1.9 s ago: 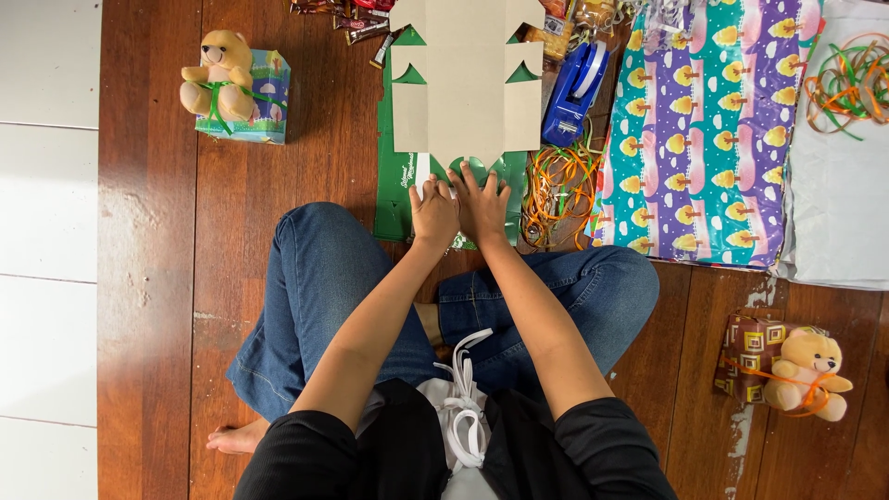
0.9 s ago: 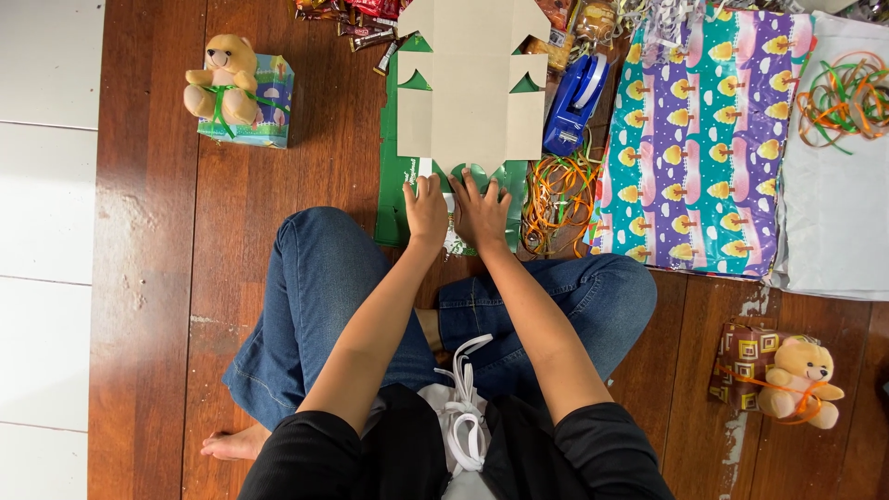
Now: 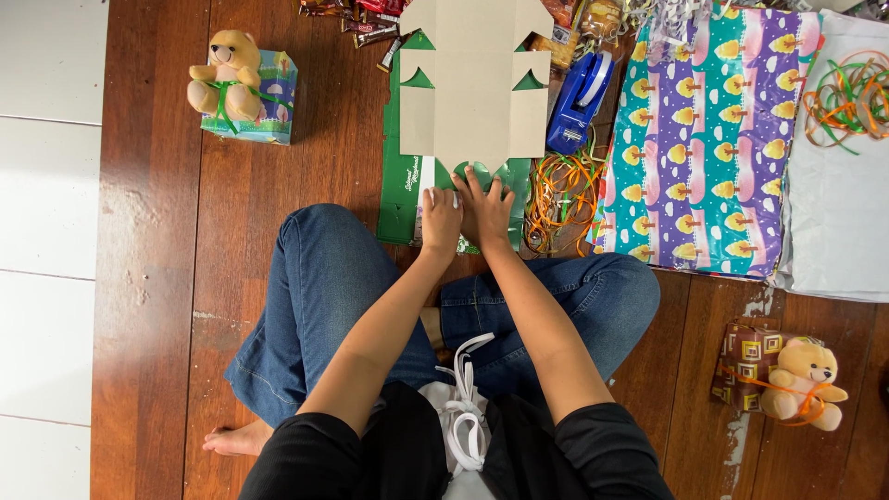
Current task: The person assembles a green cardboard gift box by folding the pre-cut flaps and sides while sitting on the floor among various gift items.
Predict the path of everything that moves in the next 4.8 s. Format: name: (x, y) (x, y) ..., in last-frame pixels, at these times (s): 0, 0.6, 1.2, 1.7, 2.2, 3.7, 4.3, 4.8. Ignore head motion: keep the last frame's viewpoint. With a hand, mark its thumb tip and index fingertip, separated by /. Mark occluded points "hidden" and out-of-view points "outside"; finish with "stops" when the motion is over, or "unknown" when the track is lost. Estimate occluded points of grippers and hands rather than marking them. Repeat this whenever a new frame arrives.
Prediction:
green and beige cardboard box blank: (472, 86) (467, 91) (467, 95) (466, 95) (465, 101) stops
left hand: (455, 213)/(454, 205) (445, 191)/(431, 186) (459, 186)/(447, 184) (475, 192)/(470, 161) (485, 207)/(479, 169) (476, 207)/(479, 169) (488, 206)/(480, 169) (486, 207)/(479, 169)
right hand: (462, 199)/(453, 173) (486, 186)/(502, 162) (499, 186)/(517, 144) (477, 191)/(481, 153) (495, 168)/(498, 140) (491, 191)/(495, 165) (500, 160)/(494, 107) (487, 174)/(484, 129)

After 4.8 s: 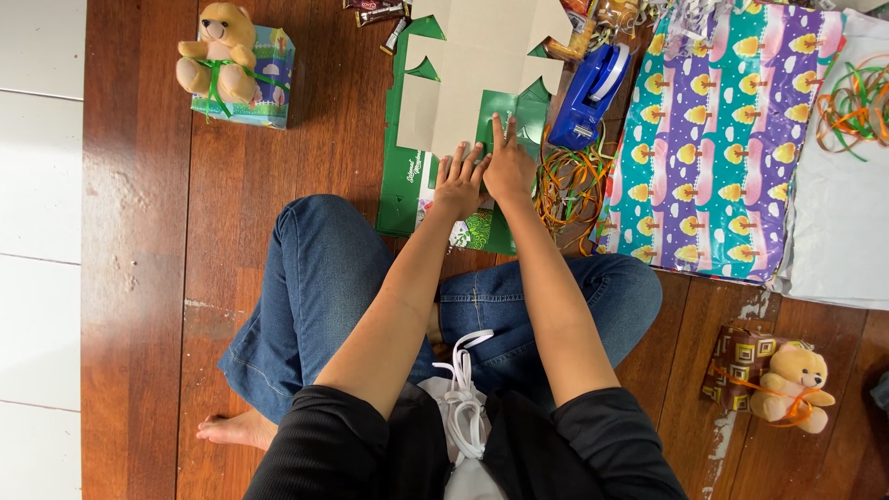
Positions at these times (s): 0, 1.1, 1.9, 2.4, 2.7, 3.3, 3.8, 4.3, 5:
green and beige cardboard box blank: (478, 83) (479, 79) (475, 82) (478, 82) (477, 79) (483, 88) (522, 75) stops
left hand: (493, 195)/(487, 155) (496, 193)/(488, 154) (481, 194)/(488, 156) (487, 198)/(488, 157) (495, 193)/(488, 153) (489, 194)/(492, 154) (441, 141)/(439, 117) (348, 147)/(332, 144) (448, 209)/(459, 190)
right hand: (497, 160)/(496, 113) (514, 146)/(517, 87) (501, 167)/(504, 145) (503, 175)/(504, 151) (502, 155)/(506, 100) (503, 178)/(501, 151) (523, 230)/(521, 210) (689, 312)/(690, 298) (675, 314)/(669, 301)

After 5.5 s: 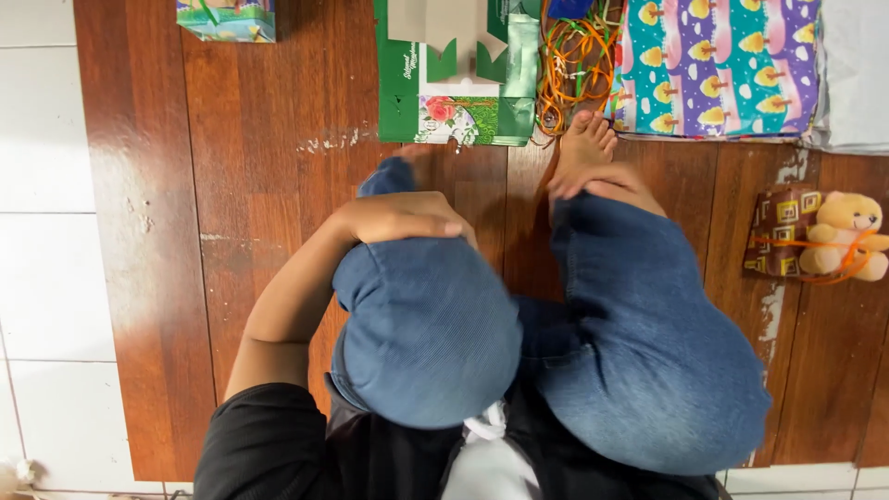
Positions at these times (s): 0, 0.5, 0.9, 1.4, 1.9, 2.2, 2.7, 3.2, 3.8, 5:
green and beige cardboard box blank: (456, 12) (456, 12) (456, 12) (456, 12) (456, 12) (456, 12) (390, 49) (413, 54) (421, 47) (413, 44)
left hand: (465, 222)/(476, 263) (340, 91)/(368, 95) (210, 139)/(220, 132) (336, 162)/(328, 153) (389, 188)/(382, 192) (378, 180)/(375, 186) (377, 188)/(372, 170) (438, 196)/(435, 170) (452, 195)/(445, 157) (461, 187)/(455, 146)
right hand: (666, 287)/(655, 277) (675, 276)/(659, 268) (664, 259)/(645, 254) (640, 223)/(621, 224) (638, 219)/(618, 224) (631, 169)/(608, 164) (488, 153)/(486, 131) (480, 153)/(475, 123) (469, 163)/(474, 133) (465, 163)/(468, 136)

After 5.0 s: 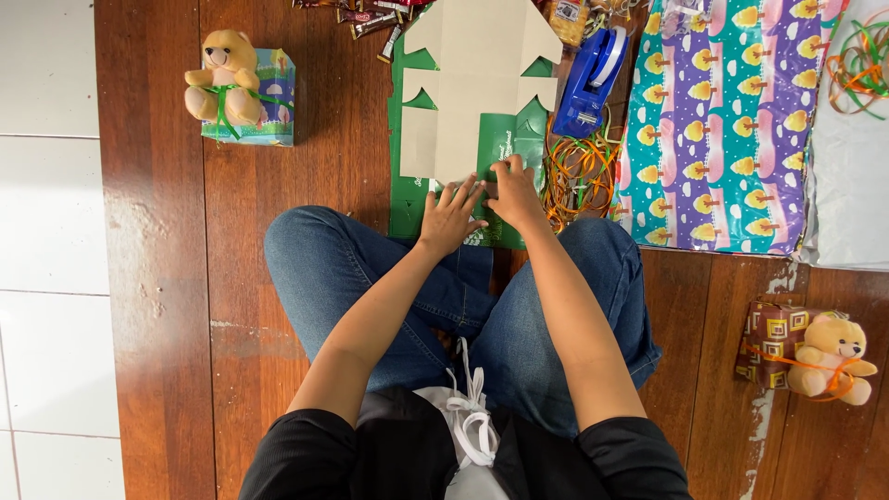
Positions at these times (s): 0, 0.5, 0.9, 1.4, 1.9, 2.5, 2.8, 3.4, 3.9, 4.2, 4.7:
left hand: (486, 223)/(483, 182) (491, 215)/(486, 182) (494, 217)/(493, 180) (503, 217)/(492, 168) (499, 205)/(490, 166) stops
right hand: (491, 199)/(496, 173) (486, 201)/(491, 172) (509, 161)/(517, 132) (505, 142)/(512, 116) (505, 173)/(508, 147) (502, 193)/(500, 186) (514, 166)/(508, 131) (506, 187)/(489, 136) (503, 215)/(483, 178) (512, 182)/(501, 139) (512, 172)/(496, 120)

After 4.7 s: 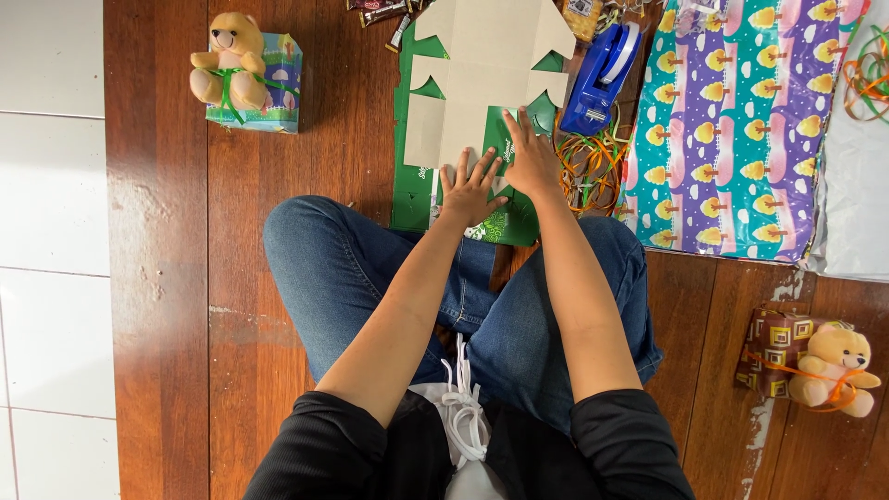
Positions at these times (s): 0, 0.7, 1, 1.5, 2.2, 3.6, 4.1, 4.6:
left hand: (507, 197)/(499, 158) (507, 198)/(499, 159) (509, 198)/(501, 158) (508, 196)/(501, 156) (501, 198)/(502, 158) (429, 173)/(407, 150) (485, 191)/(477, 164) (481, 184)/(465, 155)
right hand: (521, 163)/(506, 110) (510, 211)/(501, 169) (524, 160)/(522, 124) (518, 142)/(524, 112) (512, 199)/(516, 169) (482, 194)/(479, 174) (484, 191)/(480, 165) (472, 183)/(467, 155)

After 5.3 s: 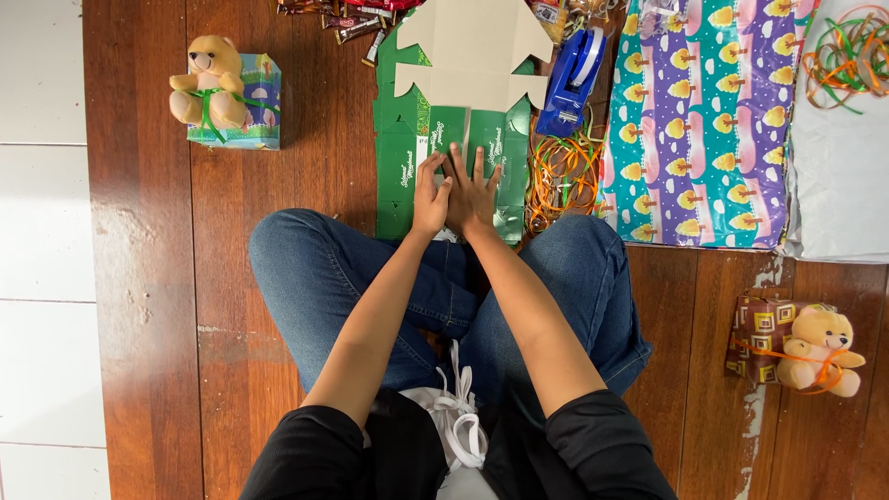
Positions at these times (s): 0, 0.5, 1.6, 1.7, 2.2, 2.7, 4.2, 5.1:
left hand: (448, 179)/(445, 156) (428, 164)/(433, 138) (426, 169)/(431, 139) (426, 172)/(432, 143) (430, 185)/(430, 168) (422, 147)/(429, 117) (441, 160)/(434, 159) (430, 199)/(431, 186)

